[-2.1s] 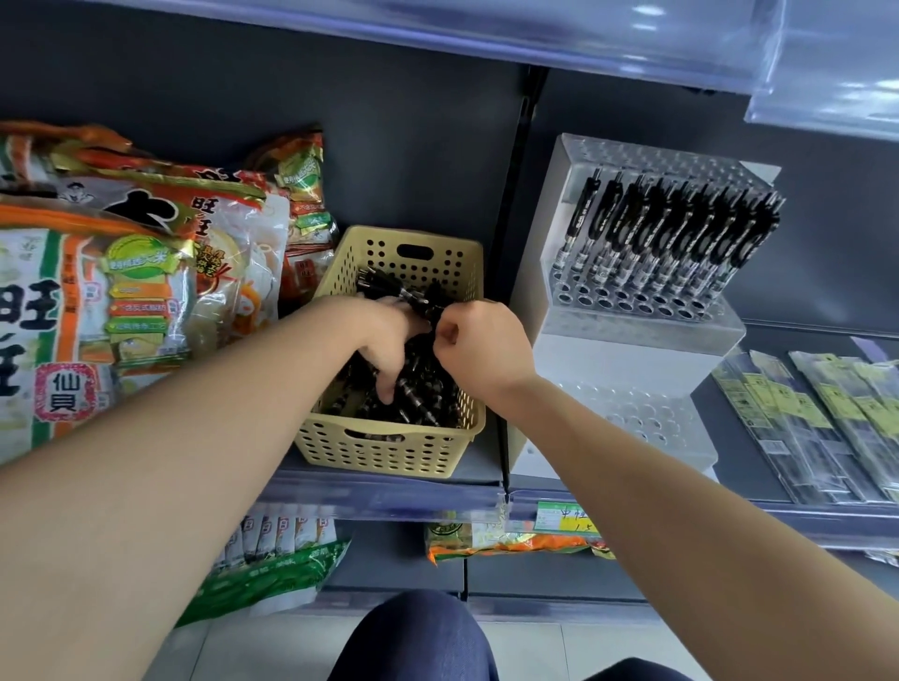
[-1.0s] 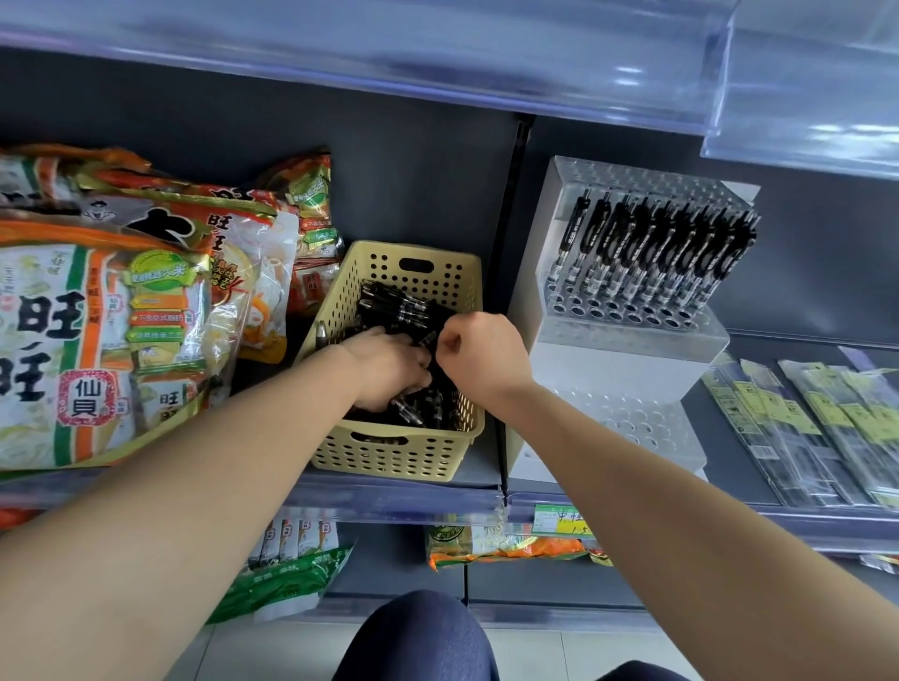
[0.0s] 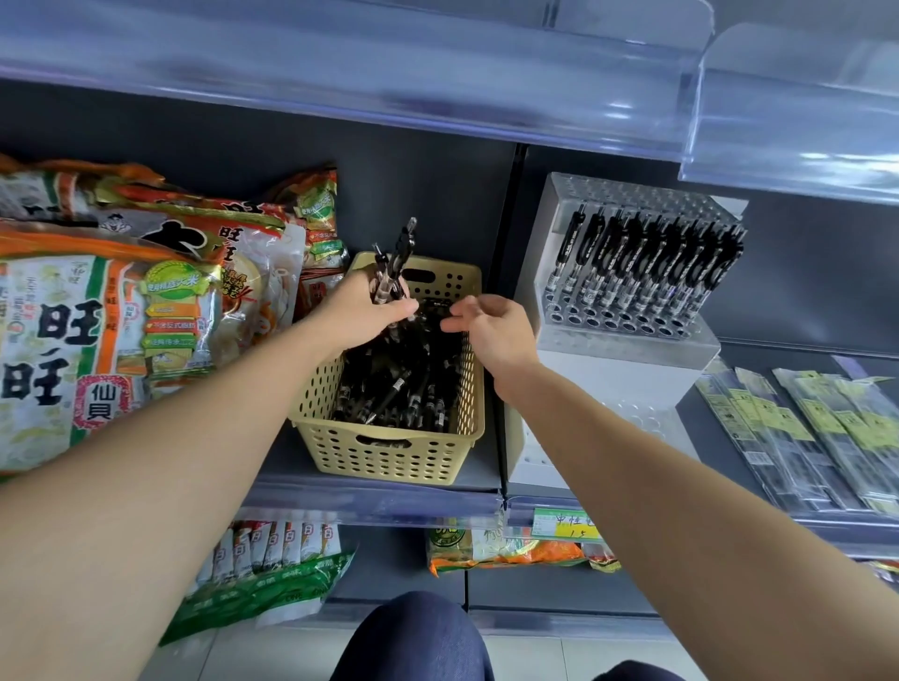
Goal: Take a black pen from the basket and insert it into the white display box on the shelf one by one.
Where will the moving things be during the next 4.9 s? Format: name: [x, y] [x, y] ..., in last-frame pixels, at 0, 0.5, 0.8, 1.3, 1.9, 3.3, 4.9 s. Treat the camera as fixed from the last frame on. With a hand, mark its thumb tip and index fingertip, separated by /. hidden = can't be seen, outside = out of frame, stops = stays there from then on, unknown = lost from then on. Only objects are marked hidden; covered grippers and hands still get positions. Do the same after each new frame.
bunch of black pens: [391, 274] [389, 282] [392, 275] [403, 273] [421, 253] [350, 273] [418, 289]
left hand: [418, 303]/[409, 301] [409, 258]/[394, 264] [405, 245]/[384, 251] [395, 223]/[387, 252] [396, 227]/[389, 227] [365, 232]/[355, 248] [464, 268]/[430, 259]
right hand: [473, 301]/[453, 307] [378, 348]/[435, 283] [380, 354]/[419, 300] [401, 314]/[414, 294] [401, 303]/[420, 280] [403, 341]/[415, 334] [455, 260]/[461, 255]

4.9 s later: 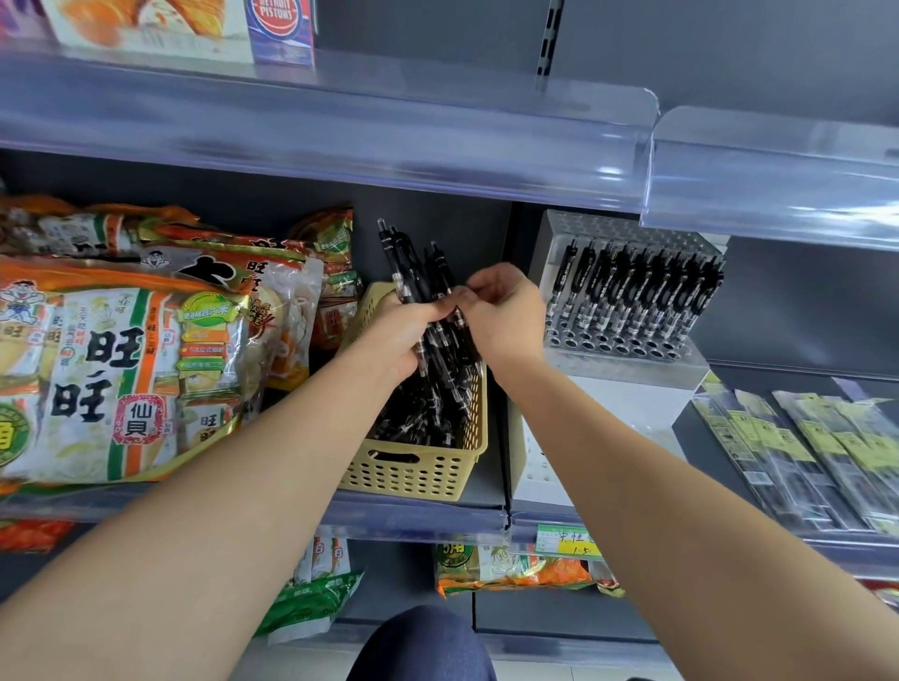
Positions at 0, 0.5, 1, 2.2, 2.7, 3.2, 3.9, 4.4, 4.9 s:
bunch of black pens: [426, 316] [381, 300] [384, 306] [415, 323] [374, 305] [361, 304] [370, 281] [392, 294] [395, 289]
left hand: [468, 297]/[437, 288] [384, 267]/[379, 278] [400, 273]/[384, 287] [435, 297]/[431, 293] [375, 276]/[374, 289] [354, 278]/[346, 289] [381, 260]/[374, 259] [409, 277]/[413, 273] [403, 267]/[403, 267]
right hand: [459, 290]/[465, 285] [419, 362]/[428, 356] [496, 272]/[509, 278] [452, 275]/[456, 283] [409, 351]/[417, 353] [445, 369]/[456, 384] [454, 392]/[454, 377] [410, 367]/[419, 361] [476, 341]/[478, 351]

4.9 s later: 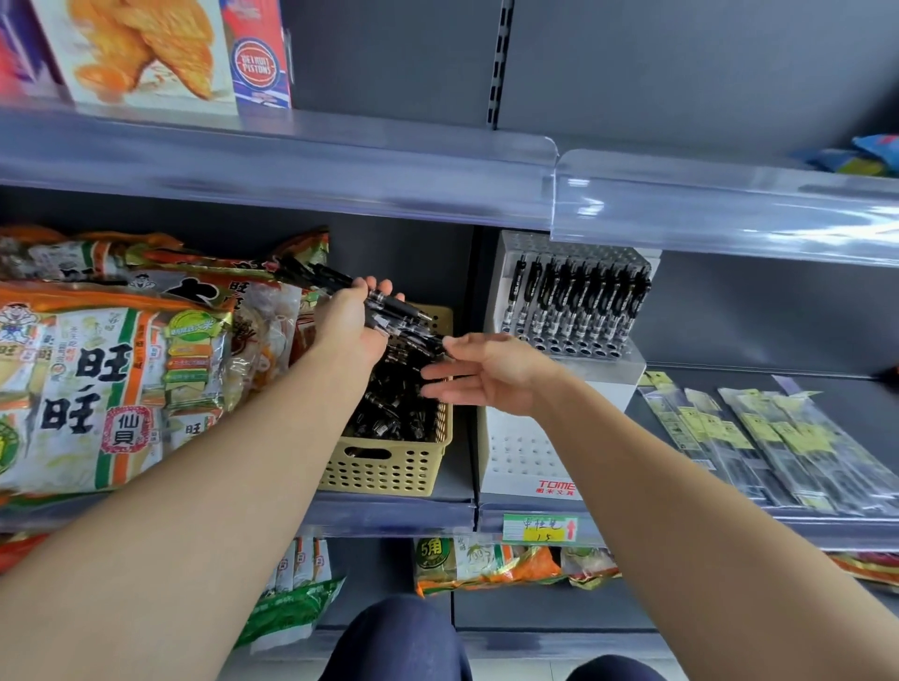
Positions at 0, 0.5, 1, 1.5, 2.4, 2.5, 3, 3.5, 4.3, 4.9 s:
bunch of black pens: [365, 302] [352, 301] [407, 334] [414, 328] [401, 337] [397, 332] [355, 295] [343, 299] [425, 334] [426, 335]
black pen: hidden [449, 295] [442, 268] [472, 274] [489, 273] [481, 283] [443, 354] [466, 321] [503, 277] [511, 318]
left hand: [372, 283]/[371, 282] [370, 290]/[370, 278] [430, 324]/[435, 319] [450, 327]/[445, 330] [426, 329]/[425, 327] [418, 322]/[419, 321] [363, 275]/[373, 275] [360, 287]/[362, 285] [442, 338]/[445, 325] [448, 336]/[450, 331]
right hand: [437, 344]/[439, 354] [479, 314]/[490, 319] [464, 279]/[472, 282] [475, 280]/[477, 280] [503, 257]/[501, 261] [489, 260]/[485, 262] [397, 314]/[400, 326] [429, 319]/[430, 319] [483, 252]/[492, 248] [493, 267]/[495, 270]

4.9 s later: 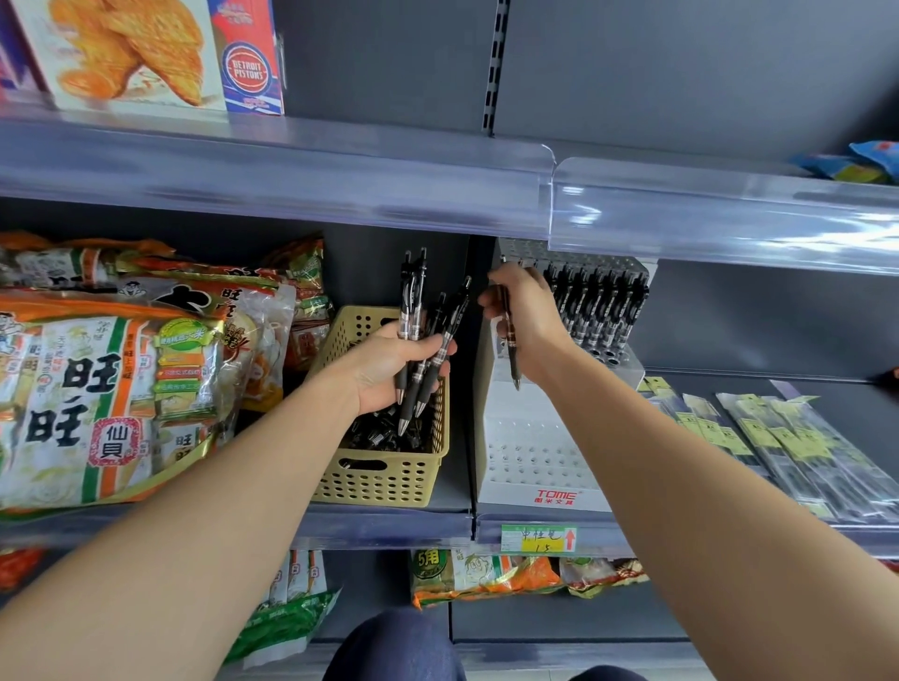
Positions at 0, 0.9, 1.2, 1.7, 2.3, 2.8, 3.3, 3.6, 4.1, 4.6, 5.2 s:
bunch of black pens: [421, 344] [457, 335] [461, 340] [455, 334] [451, 332] [452, 332] [452, 333] [454, 331] [443, 329] [439, 331] [430, 331]
black pen: [508, 326] [545, 302] [539, 300] [530, 298] [528, 310] [526, 312] hidden hidden hidden hidden hidden
black pen: hidden hidden hidden hidden hidden hidden [493, 330] [495, 325] [518, 298] [518, 288] [512, 307]
left hand: [445, 345]/[447, 340] [478, 337]/[484, 341] [483, 338]/[489, 342] [478, 334]/[483, 334] [476, 330]/[480, 328] [479, 330]/[481, 330] [493, 332]/[493, 327] [496, 328]/[495, 317] [470, 330]/[467, 326] [463, 326]/[463, 323] [453, 323]/[455, 324]
right hand: [490, 275]/[492, 277] [549, 262]/[561, 256] [544, 257]/[557, 254] [535, 280]/[534, 276] [533, 293]/[536, 310] [528, 297]/[532, 315] [489, 301]/[503, 318] [487, 302]/[499, 309] [530, 263]/[534, 269] [519, 267]/[520, 275] [511, 290]/[516, 309]

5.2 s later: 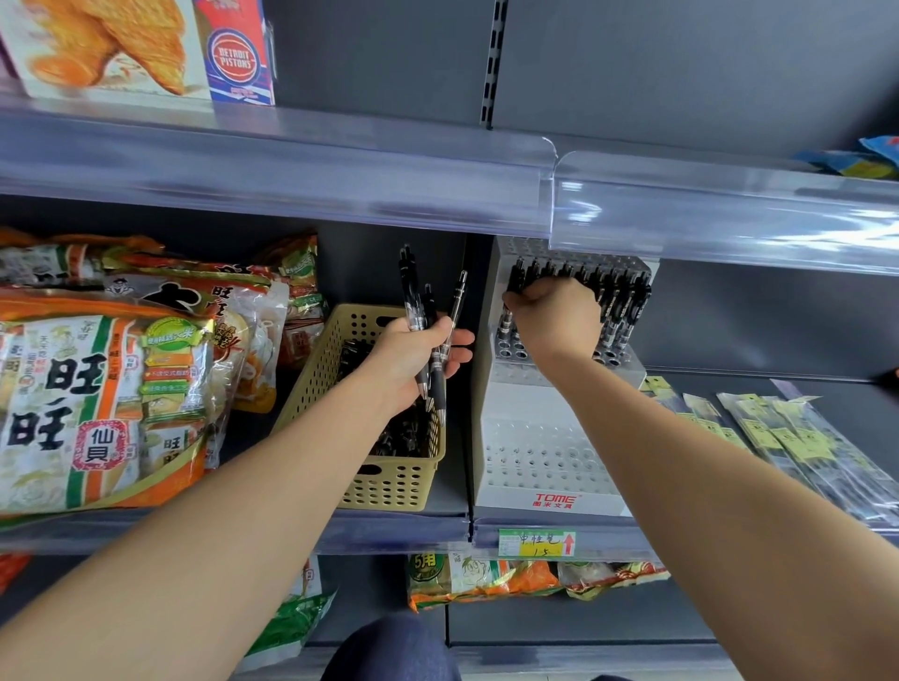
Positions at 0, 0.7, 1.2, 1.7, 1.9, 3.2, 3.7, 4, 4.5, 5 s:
bunch of black pens: [427, 331] [427, 329] [429, 331] [436, 334] [444, 333] [539, 343] [540, 345] [543, 348] [533, 348] [551, 322]
black pen: hidden hidden hidden [466, 325] [479, 329] [652, 308] [640, 318] [639, 317] hidden hidden
black pen: hidden hidden hidden hidden hidden hidden hidden hidden [574, 361] [640, 319]
left hand: [450, 323]/[453, 324] [449, 321]/[454, 322] [450, 321]/[454, 323] [461, 324]/[464, 325] [473, 327]/[477, 329] [565, 347]/[573, 347] [563, 343]/[576, 340] [570, 359]/[575, 350] [574, 361]/[577, 350] [545, 319]/[564, 344]
right hand: [510, 289]/[515, 309] [509, 294]/[522, 305] [510, 299]/[519, 322] [479, 292]/[477, 301] [481, 302]/[489, 305] [661, 274]/[659, 282] [643, 308]/[646, 328] [634, 315]/[642, 325] [570, 311]/[588, 321] [656, 270]/[647, 272]

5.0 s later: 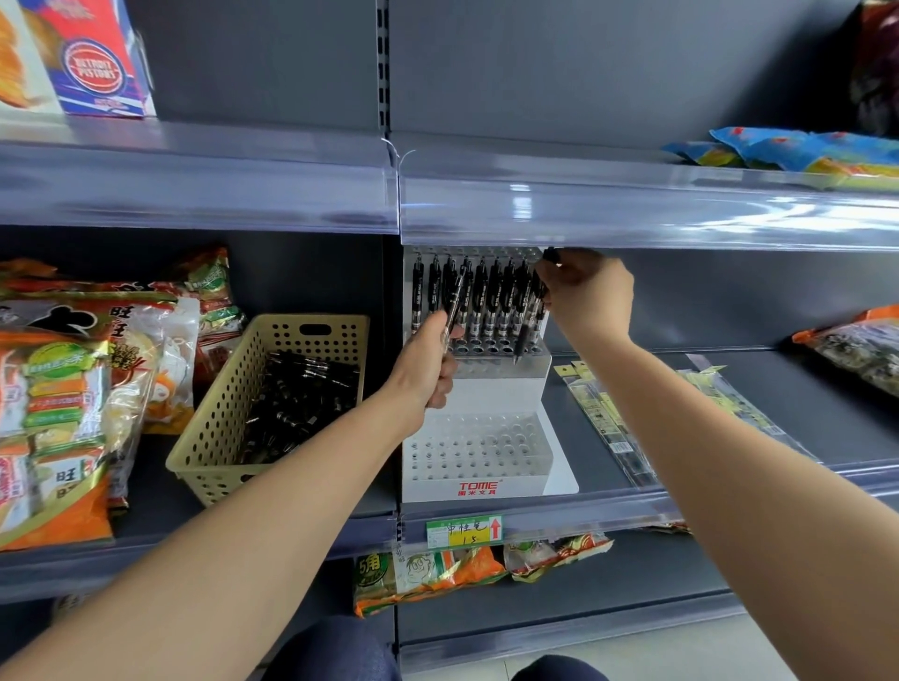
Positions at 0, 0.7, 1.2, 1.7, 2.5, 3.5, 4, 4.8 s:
bunch of black pens: [452, 316] [452, 333] [444, 339] [447, 337] hidden hidden hidden hidden
black pen: hidden hidden hidden [466, 339] [514, 299] [508, 307] [508, 310] hidden
black pen: hidden hidden hidden hidden [450, 337] [455, 335] [454, 337] [474, 303]
left hand: [444, 313]/[468, 336] [472, 335]/[464, 331] [471, 345]/[458, 333] [473, 338]/[473, 333] [471, 340]/[467, 333] [459, 334]/[465, 332] [458, 338]/[458, 335] [445, 336]/[446, 328]
right hand: [541, 259]/[536, 262] [526, 257]/[528, 265] [525, 299]/[533, 318] [500, 288]/[496, 309] [516, 257]/[518, 264] [513, 294]/[526, 310] [506, 297]/[520, 320] [474, 264]/[481, 266]

